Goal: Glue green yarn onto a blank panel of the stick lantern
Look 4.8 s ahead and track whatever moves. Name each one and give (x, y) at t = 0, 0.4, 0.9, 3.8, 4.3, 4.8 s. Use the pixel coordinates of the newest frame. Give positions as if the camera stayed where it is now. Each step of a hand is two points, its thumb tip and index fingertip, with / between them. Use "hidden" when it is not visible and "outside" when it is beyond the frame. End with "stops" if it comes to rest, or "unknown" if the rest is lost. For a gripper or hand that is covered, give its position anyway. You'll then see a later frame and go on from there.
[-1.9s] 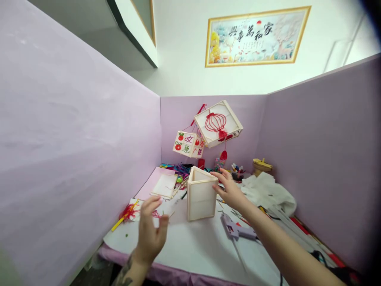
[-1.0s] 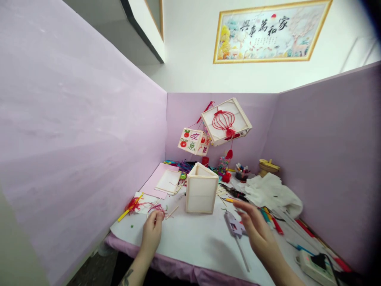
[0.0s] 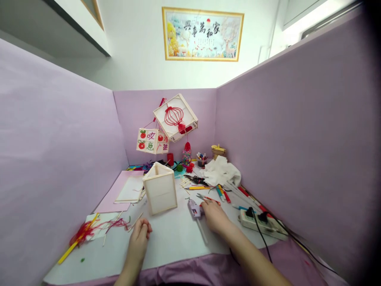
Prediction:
triangular stick lantern with white panels: (160, 189) (160, 189) (160, 189) (160, 188) (155, 172) (177, 166)
lilac hot glue gun: (195, 209) (207, 222) (211, 221) (214, 224) stops
left hand: (149, 223)/(148, 225) (149, 223)/(149, 224) (148, 223)/(149, 222) (155, 227)/(157, 232) (151, 231)/(154, 236) (152, 231)/(156, 235)
right hand: (209, 212)/(201, 209) (224, 226)/(211, 220) (225, 224)/(212, 215) (151, 169)/(150, 170) (164, 161)/(163, 158) (177, 152)/(176, 158)

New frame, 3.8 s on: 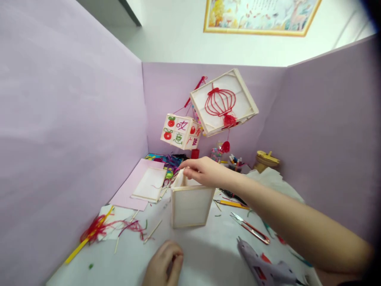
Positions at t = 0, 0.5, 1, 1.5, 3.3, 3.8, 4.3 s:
triangular stick lantern with white panels: (192, 202) (187, 176) (219, 175) (197, 199) (193, 189) stops
green yarn ball: (228, 190) (228, 190) (228, 190) (228, 190) (228, 190) (229, 177) (230, 168)
left hand: (179, 256)/(181, 263) (173, 260)/(177, 268) (175, 260)/(180, 266) (163, 247)/(186, 233) (180, 257)/(184, 252) (171, 252)/(179, 264) (176, 262)/(182, 262)
right hand: (183, 173)/(179, 173) (204, 167)/(202, 162) (226, 157)/(223, 165) (203, 170)/(201, 170) (214, 160)/(215, 160) (222, 174)/(223, 170) (228, 162)/(234, 157)

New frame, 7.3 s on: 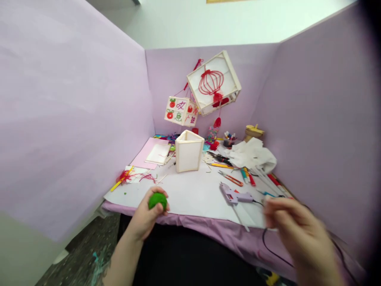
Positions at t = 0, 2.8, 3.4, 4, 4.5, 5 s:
green yarn ball: (157, 202) (153, 170) stops
short green yarn piece: hidden (244, 194) (193, 195) (196, 198) stops
left hand: (165, 205)/(163, 194) (229, 234)/(224, 188) (122, 152)/(122, 154) (189, 196)/(191, 200) (180, 194)/(181, 197) (183, 199)/(185, 201)
right hand: (270, 211)/(268, 203) (270, 203)/(243, 203) (198, 201)/(200, 212) (203, 205)/(202, 210) (209, 202)/(208, 207) (210, 201)/(208, 206)

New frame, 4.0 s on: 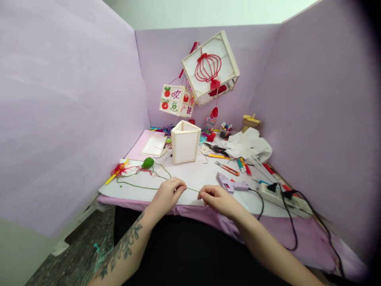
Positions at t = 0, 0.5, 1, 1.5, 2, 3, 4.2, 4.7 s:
orange thread snips: (228, 168) (228, 168) (228, 168) (228, 168) (225, 164) (210, 216) (224, 183) hidden
short green yarn piece: (192, 189) (192, 189) (192, 191) (190, 192) (191, 191) (192, 193) (188, 202) (188, 202)
left hand: (185, 187)/(188, 191) (176, 185)/(177, 189) (179, 190)/(181, 192) (174, 186)/(175, 189) (174, 186)/(174, 189) (192, 193)/(189, 194) (177, 195)/(178, 192) (168, 186)/(171, 187)
right hand: (199, 195)/(198, 200) (205, 192)/(204, 197) (206, 191)/(204, 196) (247, 169)/(246, 171) (227, 164)/(230, 165) (204, 203)/(194, 214) (223, 187)/(216, 181) (219, 160)/(217, 153)

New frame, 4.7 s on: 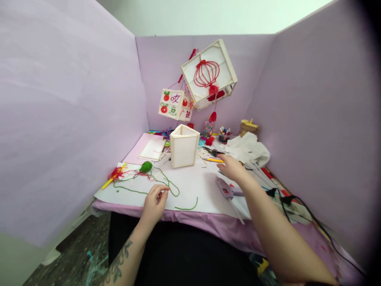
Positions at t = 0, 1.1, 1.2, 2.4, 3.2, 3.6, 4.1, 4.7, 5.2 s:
triangular stick lantern with white panels: (184, 147) (211, 167) (214, 174) (193, 171) (189, 171) (183, 173) (199, 170) (185, 166) (181, 164)
left hand: (167, 191)/(170, 192) (204, 232)/(210, 212) (212, 241)/(208, 206) (200, 210)/(194, 197) (200, 213)/(192, 200) (198, 208)/(200, 208) (174, 215)/(173, 218) (168, 175)/(165, 161) (164, 173)/(162, 159)
right hand: (218, 164)/(216, 157) (238, 128)/(231, 134) (246, 139)/(236, 146) (211, 139)/(208, 145) (208, 141)/(204, 146) (202, 145)/(199, 149) (211, 140)/(208, 144) (189, 139)/(186, 144) (237, 178)/(226, 170)

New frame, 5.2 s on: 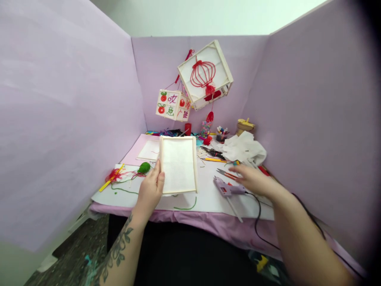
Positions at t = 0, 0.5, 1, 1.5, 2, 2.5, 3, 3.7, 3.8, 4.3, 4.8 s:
lilac hot glue gun: (227, 188) (224, 187) (203, 183) (173, 183) (170, 183) (170, 185) (172, 186) (178, 192) (179, 193) (185, 197) (187, 203)
left hand: (162, 174)/(160, 160) (161, 178)/(159, 165) (163, 181)/(159, 166) (166, 186)/(161, 169) (167, 186)/(162, 170) (167, 186)/(162, 169) (166, 186)/(161, 169) (165, 184)/(160, 169) stops
right hand: (234, 177)/(224, 169) (235, 193)/(226, 184) (208, 190)/(204, 188) (186, 187)/(194, 192) (184, 185)/(190, 187) (186, 186)/(194, 190) (187, 188)/(196, 194) (190, 194)/(199, 201) (190, 195)/(199, 202) (194, 200)/(201, 207) (196, 204)/(205, 212)

